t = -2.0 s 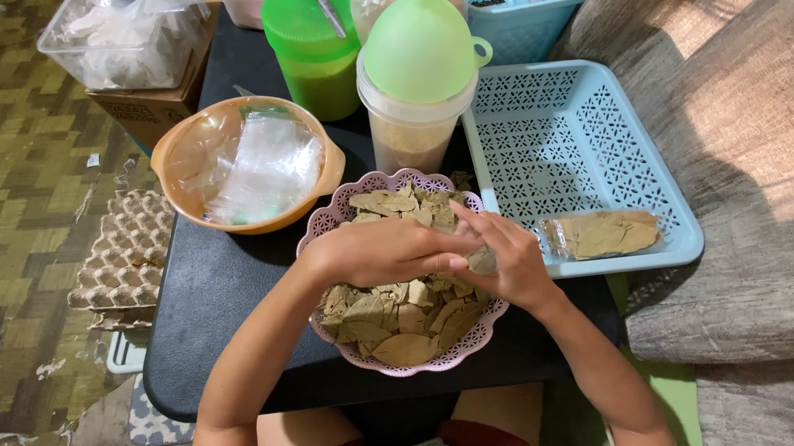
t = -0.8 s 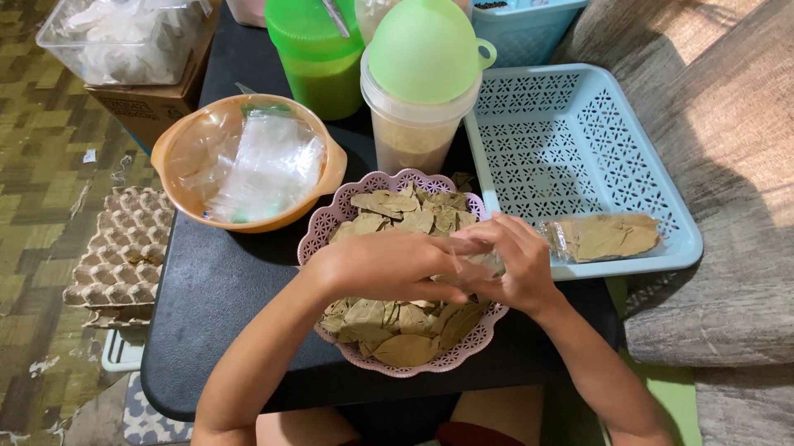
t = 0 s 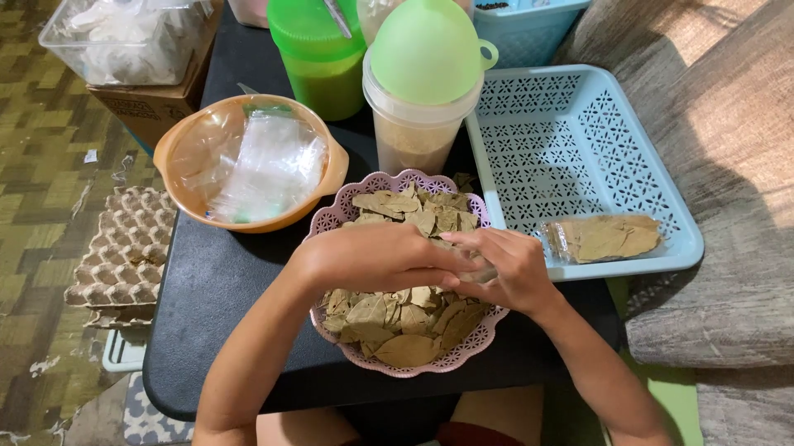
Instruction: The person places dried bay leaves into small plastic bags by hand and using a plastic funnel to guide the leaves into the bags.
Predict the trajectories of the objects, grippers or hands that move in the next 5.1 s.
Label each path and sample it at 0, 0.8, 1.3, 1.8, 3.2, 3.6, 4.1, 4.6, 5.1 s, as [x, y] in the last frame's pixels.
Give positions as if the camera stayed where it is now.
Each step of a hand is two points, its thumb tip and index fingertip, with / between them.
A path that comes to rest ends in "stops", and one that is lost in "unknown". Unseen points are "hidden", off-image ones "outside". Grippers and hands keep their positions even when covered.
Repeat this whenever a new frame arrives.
small clear plastic bag: [479, 265] [487, 244] [490, 243] [494, 240] [490, 240] [490, 237] [493, 239] [489, 203] [494, 221]
small dried bay leaf: hidden hidden hidden [395, 191] [459, 221] [477, 233] [485, 223] [494, 211] [496, 227]
left hand: [456, 283]/[454, 290] [365, 215]/[376, 205] [374, 191]/[382, 179] [380, 182]/[374, 179] [456, 193]/[456, 192] [461, 232]/[467, 235] [476, 259]/[476, 243] [456, 203]/[478, 191] [467, 221]/[474, 213]
right hand: [446, 279]/[446, 238] [458, 271]/[467, 219] [459, 268]/[467, 216] [473, 262]/[466, 213] [460, 254]/[467, 211] [462, 252]/[465, 209] [464, 253]/[470, 207] [552, 228]/[512, 174] [532, 213]/[501, 197]

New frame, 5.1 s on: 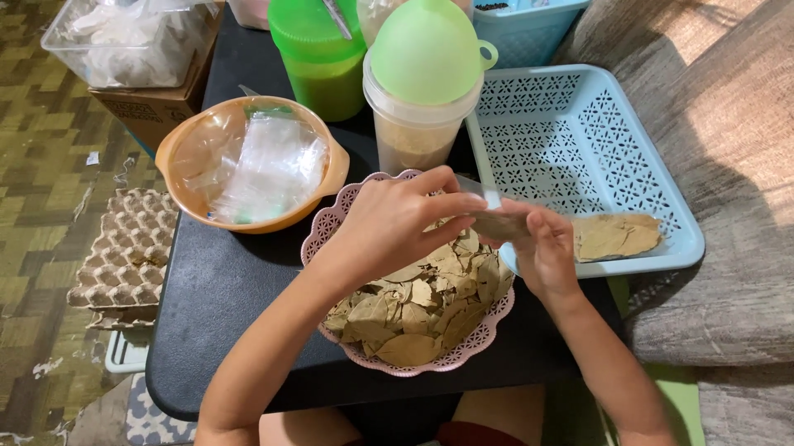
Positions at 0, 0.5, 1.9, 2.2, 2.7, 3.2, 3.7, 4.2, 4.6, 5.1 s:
long dried bay leaf: hidden hidden hidden [393, 210] [413, 187] [404, 161] [420, 175] [489, 200] [499, 207] [505, 211]
left hand: [470, 218]/[477, 210] [391, 191]/[388, 190] [382, 210]/[383, 203] [390, 198]/[389, 191] [391, 167]/[393, 154] [359, 125]/[362, 112] [381, 142]/[385, 128] [447, 181]/[448, 172] [463, 193]/[466, 181] [477, 201]/[479, 190]
right hand: [533, 210]/[503, 195] [547, 209]/[520, 196] [548, 210]/[517, 195] [549, 211]/[519, 194] [546, 211]/[518, 194] [548, 209]/[519, 193] [549, 209]/[519, 191] [543, 207]/[519, 205] [539, 211]/[510, 194] [537, 211]/[508, 191]

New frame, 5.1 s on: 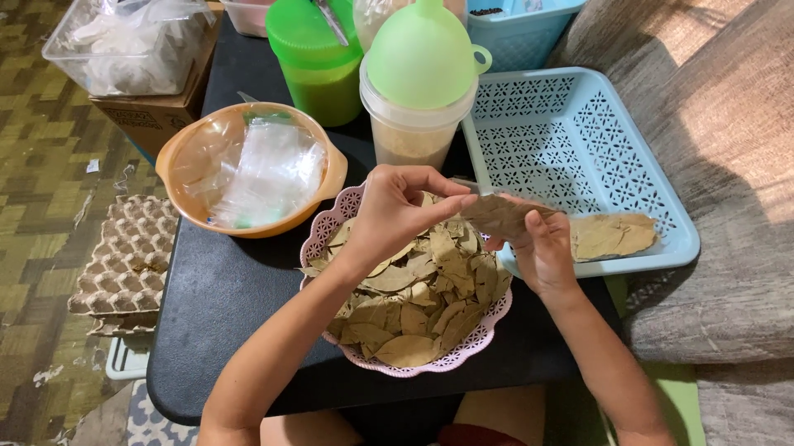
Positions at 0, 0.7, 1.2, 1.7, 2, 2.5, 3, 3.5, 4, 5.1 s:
left hand: [471, 201]/[473, 191] [475, 198]/[472, 180] [456, 235]/[475, 161] [467, 220]/[460, 218] [463, 224]/[453, 198] [459, 211]/[458, 202] [469, 234]/[471, 225] [474, 230]/[472, 205] [462, 234]/[461, 217] [471, 211]/[470, 215]
right hand: [531, 211]/[503, 192] [532, 205]/[500, 220] [523, 210]/[500, 222] [521, 208]/[498, 229] [527, 205]/[511, 238] [526, 205]/[508, 237] [525, 213]/[494, 241] [519, 212]/[496, 226] [522, 210]/[493, 229] [520, 209]/[505, 219]

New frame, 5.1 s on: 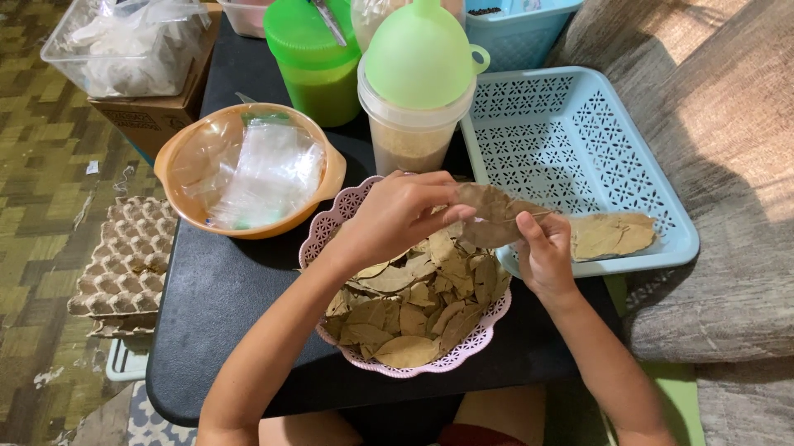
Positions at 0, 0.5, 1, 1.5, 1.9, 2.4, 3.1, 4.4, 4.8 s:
small clear plastic bag: [495, 213] [495, 213] [509, 196] [504, 194] [502, 196] stops
long dried bay leaf: [498, 207] [497, 207] [514, 184] [511, 183] [508, 187] stops
left hand: [469, 210]/[469, 214] [475, 210]/[455, 217] [429, 178]/[413, 196] [474, 284]/[488, 276] [455, 278]/[474, 274] [504, 315]/[515, 287] [504, 310]/[492, 284] [470, 275]/[500, 274] [473, 281]/[502, 278]
right hand: [519, 208]/[504, 218] [520, 207]/[508, 216] [544, 196]/[528, 204] [536, 185]/[534, 217] [537, 196]/[526, 204] stops

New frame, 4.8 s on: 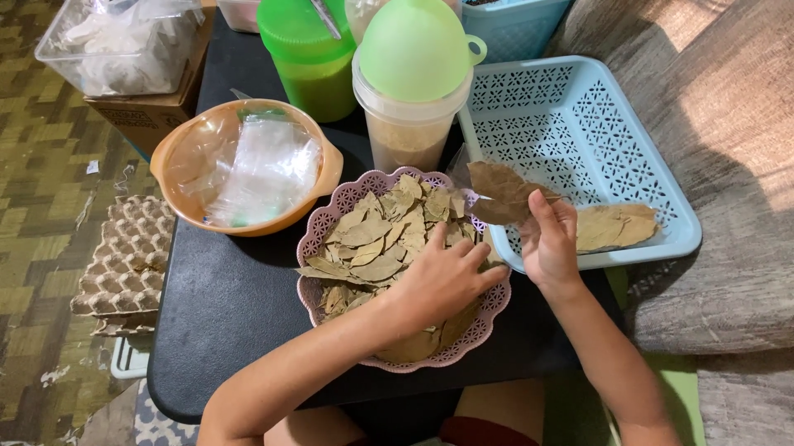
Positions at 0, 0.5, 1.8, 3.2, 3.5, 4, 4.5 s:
left hand: [471, 277]/[501, 274] [463, 269]/[490, 265] [418, 293]/[418, 288] [457, 275]/[496, 271] [453, 267]/[492, 264] [454, 269]/[495, 257] [460, 267]/[463, 274]
right hand: [533, 194]/[523, 192] [532, 193]/[521, 200] [533, 192]/[522, 195] [533, 191]/[519, 204] stops

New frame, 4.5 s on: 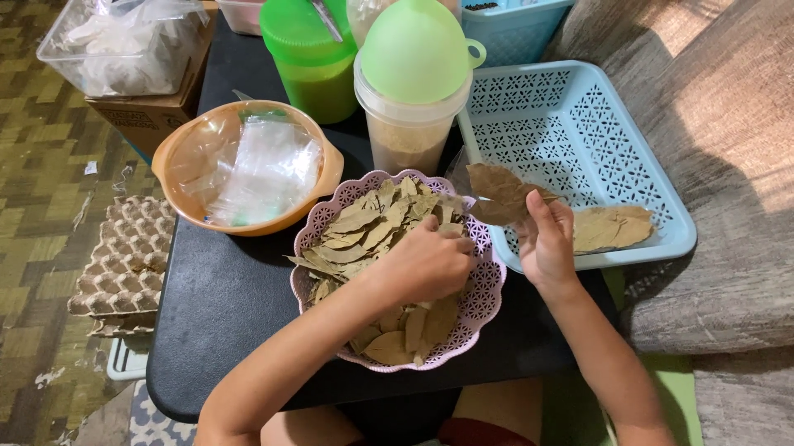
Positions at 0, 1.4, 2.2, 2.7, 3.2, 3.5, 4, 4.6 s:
broad dried bay leaf: hidden [436, 172] [412, 140] [460, 174] [479, 195] [484, 196] [492, 201] [492, 205]
left hand: [459, 267]/[462, 273] [429, 167]/[425, 151] [392, 131]/[389, 121] [437, 173]/[430, 165] [451, 193]/[450, 180] [446, 190]/[457, 182] [455, 200]/[457, 188] [459, 208]/[460, 198]

